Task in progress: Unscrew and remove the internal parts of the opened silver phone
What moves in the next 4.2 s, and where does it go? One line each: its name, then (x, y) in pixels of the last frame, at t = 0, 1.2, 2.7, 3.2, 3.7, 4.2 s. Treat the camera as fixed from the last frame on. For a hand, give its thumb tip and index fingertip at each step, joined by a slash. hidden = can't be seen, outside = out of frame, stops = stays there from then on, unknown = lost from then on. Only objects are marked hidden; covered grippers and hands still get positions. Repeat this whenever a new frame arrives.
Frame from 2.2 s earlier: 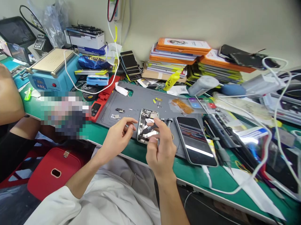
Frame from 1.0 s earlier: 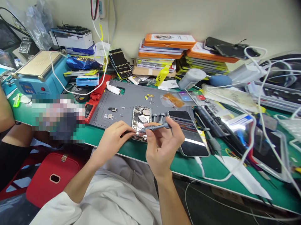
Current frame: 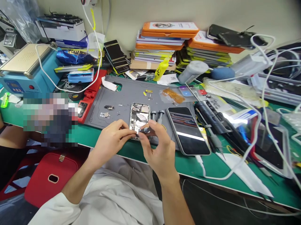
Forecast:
grey precision screwdriver: (146, 130) (157, 131) (181, 134) (176, 135) hidden hidden
left hand: (133, 132)/(135, 133) (133, 133)/(135, 134) (129, 129)/(130, 132) (126, 138)/(134, 137) (128, 139)/(135, 136) (128, 141)/(136, 137)
right hand: (140, 134)/(149, 122) (147, 135)/(168, 123) (165, 137)/(198, 125) (161, 133)/(161, 120) (144, 134)/(137, 134) (144, 134)/(138, 134)

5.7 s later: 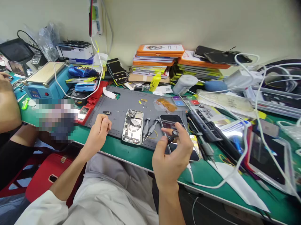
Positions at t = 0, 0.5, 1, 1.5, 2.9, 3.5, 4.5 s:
grey precision screwdriver: (172, 136) (158, 133) (147, 136) (147, 136) (145, 136) (152, 137) (153, 137)
left hand: (107, 118)/(109, 126) (127, 133)/(127, 137) (124, 131)/(120, 138) (125, 136)/(127, 136) (125, 139)/(129, 137) (114, 126)/(129, 133) (48, 102)/(46, 102)
right hand: (163, 138)/(175, 122) (153, 129)/(167, 122) (144, 134)/(157, 127) (144, 135)/(157, 128) (142, 133)/(153, 128) (152, 133)/(162, 127) (155, 133)/(162, 126)

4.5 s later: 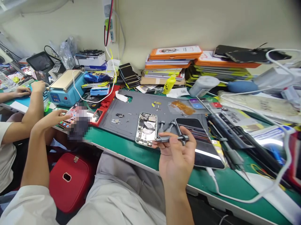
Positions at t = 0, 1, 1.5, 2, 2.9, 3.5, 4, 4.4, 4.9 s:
grey precision screwdriver: (170, 139) (171, 138) (180, 136) (163, 135) (155, 132) (154, 132) (154, 132) (155, 134) (157, 135)
smartphone in gold-edged case: (71, 116) (93, 133) (86, 140) (100, 112) (101, 115) (107, 117) stops
left hand: (67, 104)/(66, 104) (82, 128)/(96, 121) (76, 143)/(90, 128) (90, 115)/(103, 108) (93, 118)/(104, 111) (97, 122)/(113, 117) (98, 122)/(112, 114) stops
right hand: (173, 135)/(180, 128) (174, 134)/(180, 127) (171, 133)/(196, 124) (151, 136)/(162, 127) (156, 134)/(155, 121) (157, 133)/(154, 120) (156, 134)/(155, 121) (156, 135)/(154, 123) (158, 135)/(158, 123)

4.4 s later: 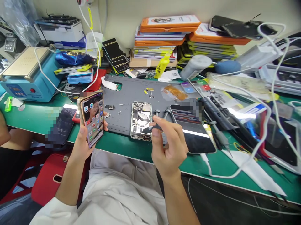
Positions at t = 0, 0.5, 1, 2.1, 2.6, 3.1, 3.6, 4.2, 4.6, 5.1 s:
grey precision screwdriver: (151, 128) (153, 129) (154, 128) (183, 131) (166, 127) (166, 127) (166, 127) (166, 127) (167, 129) (169, 131)
smartphone in gold-edged case: (92, 119) (93, 120) (93, 120) (89, 118) (83, 114) (103, 132) (163, 199) (173, 166) (187, 177) hidden
white desk drawer: hidden hidden hidden hidden hidden (168, 159) (184, 186) (175, 203) (181, 201) (195, 182)
left hand: (81, 124)/(99, 110) (81, 124)/(98, 109) (81, 125)/(98, 109) (76, 121)/(96, 109) (70, 116)/(88, 102) (107, 143)/(114, 122) (137, 186)/(168, 194) (153, 162)/(171, 164) (174, 197)/(182, 194) (151, 184)/(140, 192)
right hand: (153, 130)/(153, 118) (156, 130)/(158, 117) (157, 130)/(160, 117) (178, 123)/(177, 120) (186, 153)/(180, 143) (175, 173)/(176, 163) (172, 192)/(170, 189) (171, 209)/(171, 211) (173, 208)/(173, 207) (187, 194)/(180, 191)

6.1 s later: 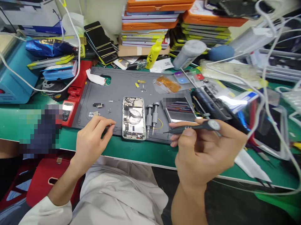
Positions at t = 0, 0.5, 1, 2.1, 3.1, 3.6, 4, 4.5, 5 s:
grey precision screwdriver: (194, 128) (176, 128) (178, 131) (160, 132) (157, 134) (154, 132) (150, 131) (151, 131) (158, 126)
left hand: (111, 125)/(113, 124) (126, 133)/(125, 133) (126, 132)/(125, 132) (125, 134)/(128, 133) (127, 138)/(132, 137) (127, 138)/(134, 137) (130, 143)/(134, 138) (130, 143)/(135, 137) (101, 122)/(111, 127)
right hand: (184, 129)/(200, 122) (171, 128)/(190, 114) (172, 133)/(197, 116) (152, 132)/(174, 113) (150, 134)/(168, 116) (156, 132)/(164, 113) (153, 130)/(161, 112) (151, 130)/(161, 113) (149, 126)/(181, 107)

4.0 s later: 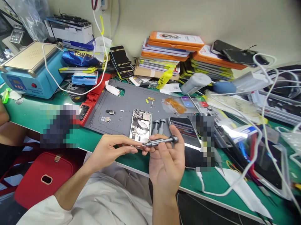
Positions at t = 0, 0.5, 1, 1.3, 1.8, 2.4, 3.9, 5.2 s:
grey precision screwdriver: (159, 142) (160, 142) (168, 137) (152, 135) (149, 134) (148, 134) (143, 131) (160, 131)
left hand: (138, 149)/(143, 145) (139, 149)/(144, 144) (116, 125)/(123, 131) (119, 128)/(125, 135) (123, 132)/(128, 137) (123, 132)/(128, 138) (122, 129)/(125, 136) (126, 132)/(131, 130)
right hand: (161, 141)/(171, 127) (159, 141)/(170, 127) (158, 137)/(191, 124) (143, 138)/(160, 124) (142, 137)/(157, 121) (139, 138)/(153, 123) (143, 132)/(139, 121) (167, 124)/(164, 121)

